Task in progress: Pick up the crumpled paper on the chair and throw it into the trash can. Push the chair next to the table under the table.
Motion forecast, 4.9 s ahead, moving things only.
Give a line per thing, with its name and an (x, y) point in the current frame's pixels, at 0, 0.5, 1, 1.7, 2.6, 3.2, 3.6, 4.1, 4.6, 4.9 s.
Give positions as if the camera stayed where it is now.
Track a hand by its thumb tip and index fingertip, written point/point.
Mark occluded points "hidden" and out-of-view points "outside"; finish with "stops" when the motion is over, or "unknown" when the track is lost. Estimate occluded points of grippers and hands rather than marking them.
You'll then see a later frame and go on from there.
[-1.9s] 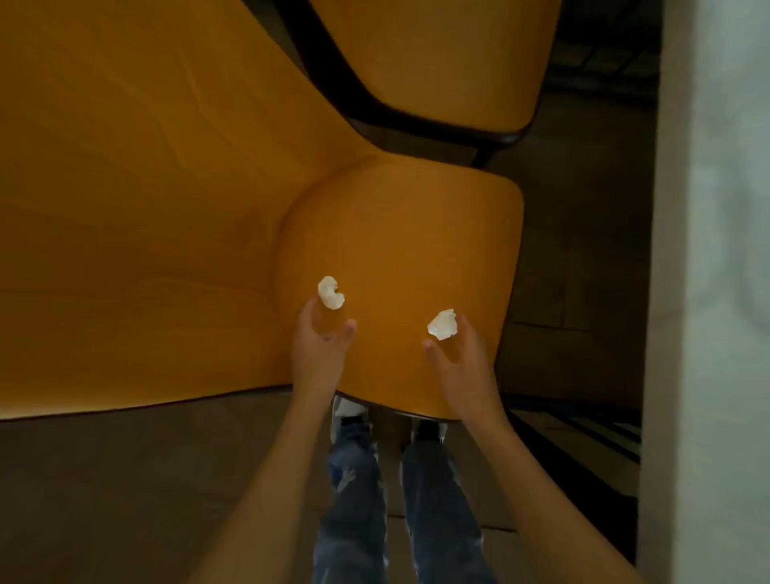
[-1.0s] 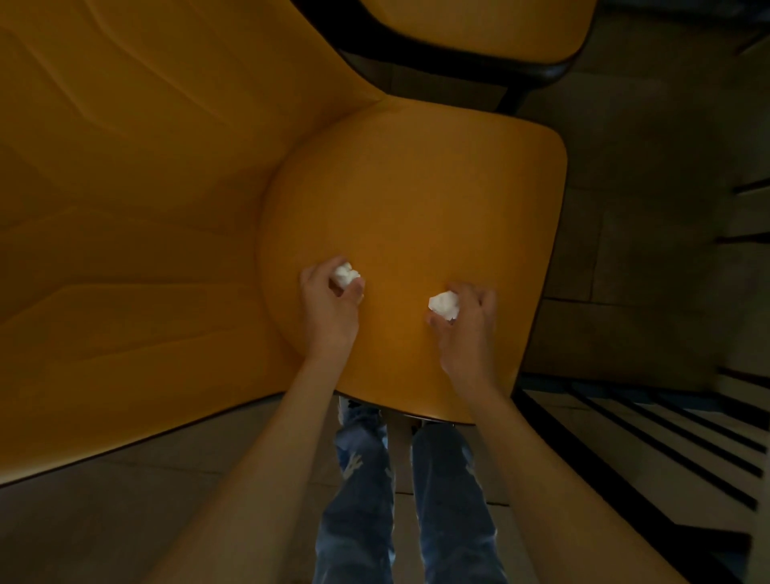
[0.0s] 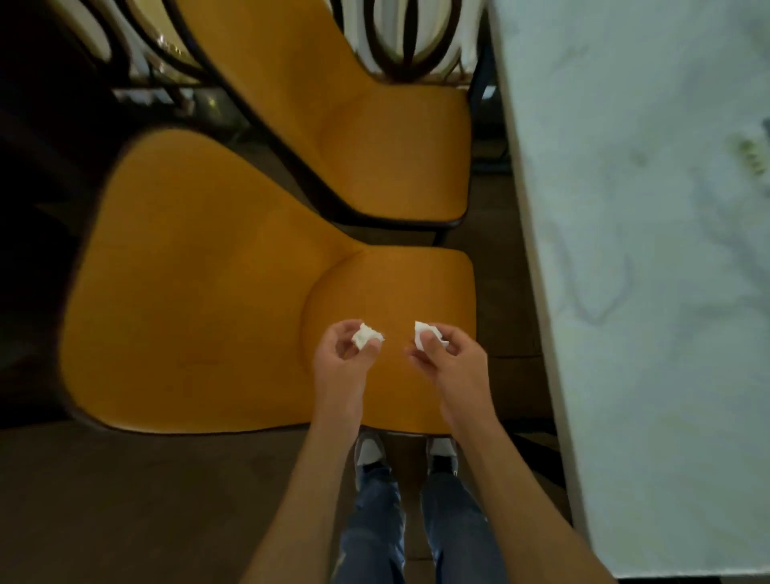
crumpled white paper: (366, 336) (538, 477) outside outside (675, 577) hidden hidden hidden hidden hidden
crumpled white paper: (427, 334) (609, 495) outside outside outside hidden hidden hidden hidden hidden
left hand: (383, 339)/(366, 322) (566, 495)/(544, 462) outside outside outside/(674, 571) outside outside outside unknown
right hand: (423, 333)/(421, 327) (611, 494)/(600, 477) outside outside outside outside outside outside unknown

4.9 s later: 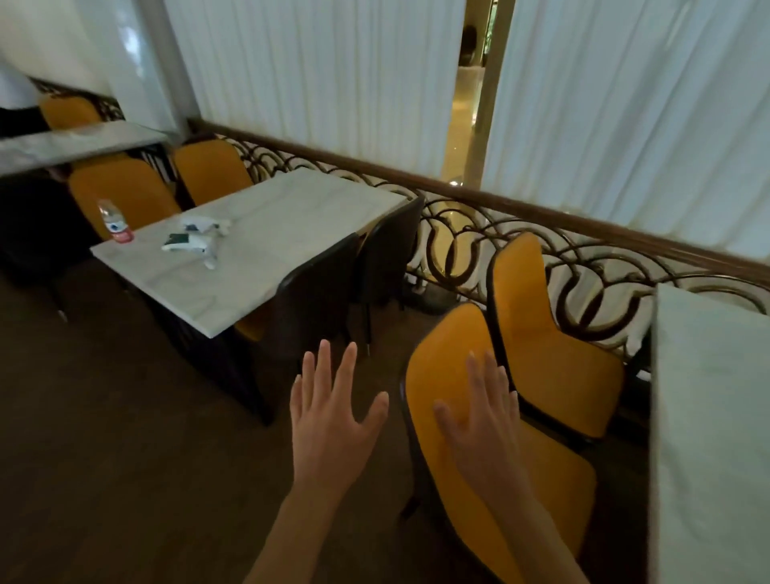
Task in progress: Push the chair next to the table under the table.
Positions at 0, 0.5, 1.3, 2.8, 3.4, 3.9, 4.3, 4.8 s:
orange chair with black back: (463, 415) (463, 415) (463, 415) (471, 398) (478, 407) (511, 429) (536, 456) (560, 462)
left hand: (385, 393)/(348, 343) (365, 278)/(348, 248) (482, 274)/(497, 261) (467, 316)/(472, 326) (469, 327)/(480, 334) (503, 344)/(512, 349) (521, 371)/(527, 374) (566, 376)/(575, 379)
right hand: (437, 399)/(473, 350) (394, 292)/(423, 269) (479, 294)/(512, 306) (433, 356)/(425, 378) (437, 369)/(431, 388) (473, 397)/(469, 424) (499, 429)/(497, 463) (539, 436)/(536, 462)

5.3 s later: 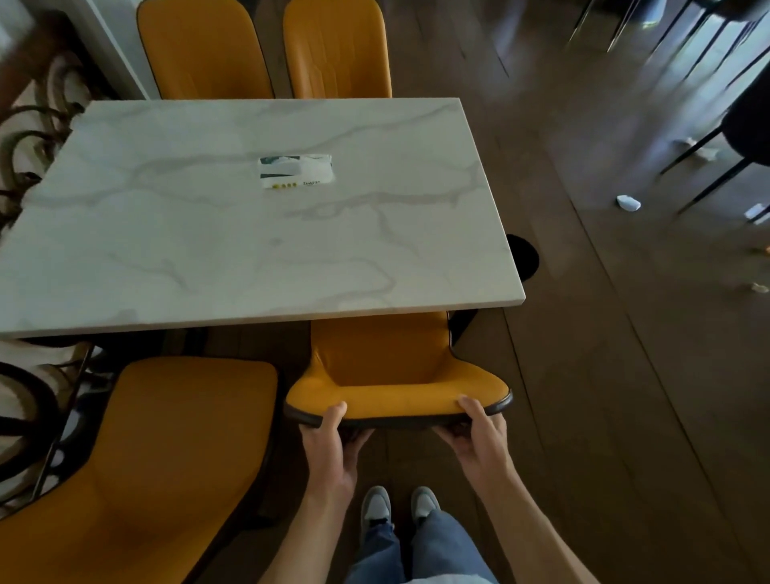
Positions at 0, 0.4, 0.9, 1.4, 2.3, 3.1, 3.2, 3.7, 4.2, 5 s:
orange chair with black back: (391, 383) (398, 365) (399, 332) (398, 332) (388, 339) stops
orange chair with black back: (132, 482) (132, 482) (132, 482) (132, 482) (132, 482) (132, 482) (132, 482) (132, 482) (132, 482) (103, 525)
left hand: (347, 404)/(322, 389) (358, 379)/(327, 370) (356, 323)/(328, 324) (354, 319)/(327, 326) (343, 391)/(292, 338) outside outside outside outside outside
right hand: (455, 401)/(466, 393) (459, 373)/(472, 366) (450, 321)/(459, 320) (450, 313)/(465, 319) (414, 382)/(449, 326) outside/(120, 499) outside/(71, 522) outside outside/(35, 557) outside

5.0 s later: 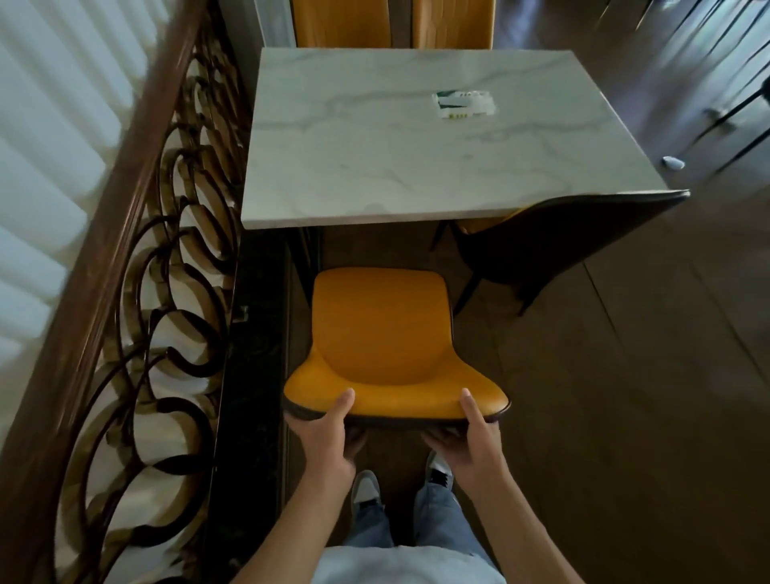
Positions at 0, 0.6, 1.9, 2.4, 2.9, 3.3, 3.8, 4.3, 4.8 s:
orange chair with black back: (387, 361) (393, 351) (409, 250) (399, 230) (400, 225) (402, 219) (433, 205) stops
left hand: (355, 393)/(297, 397) (366, 380)/(327, 363) (390, 225)/(356, 229) (373, 199)/(341, 206) (373, 197)/(338, 209) (370, 193)/(323, 215) (474, 163)/(445, 127) (686, 149)/(665, 99) (755, 109)/(727, 79)
right hand: (455, 393)/(469, 392) (456, 380)/(466, 380) (462, 223)/(470, 229) (442, 201)/(452, 205) (443, 199)/(452, 208) (448, 188)/(463, 209) (507, 167)/(537, 146) (719, 165)/(768, 133) outside

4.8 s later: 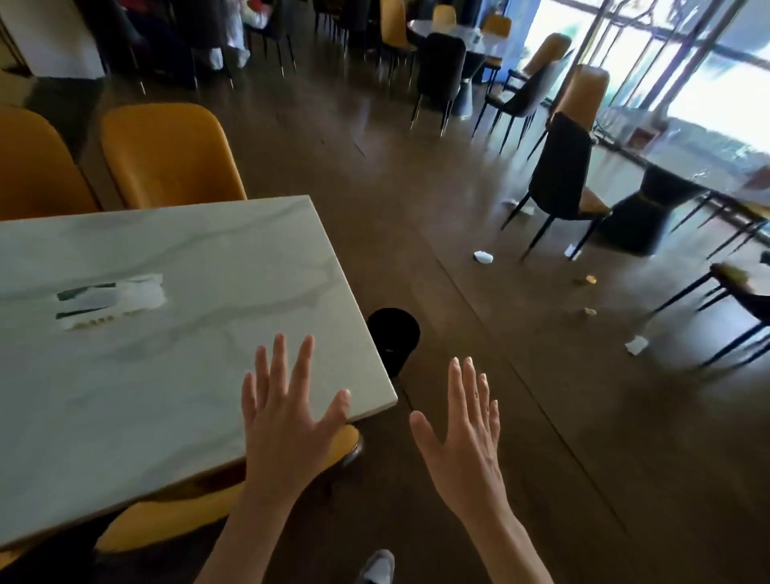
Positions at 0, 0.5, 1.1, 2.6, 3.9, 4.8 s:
orange chair with black back: (171, 157) (171, 157) (171, 157) (171, 157) (176, 159) (203, 168)
left hand: (341, 388)/(306, 336) (430, 260)/(401, 230) (440, 168)/(412, 158) (202, 63)/(180, 63) (185, 109)/(219, 121) (221, 122)/(235, 132)
right hand: (418, 411)/(461, 358) (473, 272)/(494, 240) (463, 162)/(461, 148) (204, 40)/(178, 34) (127, 116)/(91, 129) (159, 122)/(161, 131)

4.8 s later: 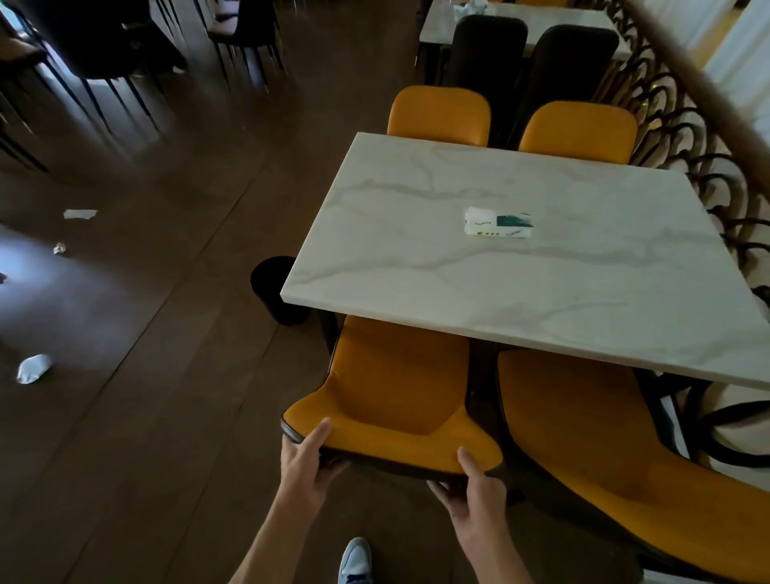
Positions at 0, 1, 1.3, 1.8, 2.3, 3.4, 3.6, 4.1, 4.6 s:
orange chair with black back: (395, 409) (410, 355) (411, 358) (412, 355) (416, 365) stops
orange chair with black back: (626, 464) (626, 464) (626, 464) (626, 464) (626, 464) (626, 464) (626, 464) (626, 464) (663, 476)
left hand: (334, 423)/(315, 420) (366, 330)/(342, 329) (368, 330)/(343, 328) (365, 327)/(324, 328) (392, 351)/(356, 304) outside outside (726, 532)/(636, 541) (749, 535)/(688, 534)
right hand: (453, 450)/(453, 456) (467, 347)/(469, 353) (470, 347)/(474, 352) (478, 349)/(490, 363) (457, 377)/(506, 333) outside outside outside outside

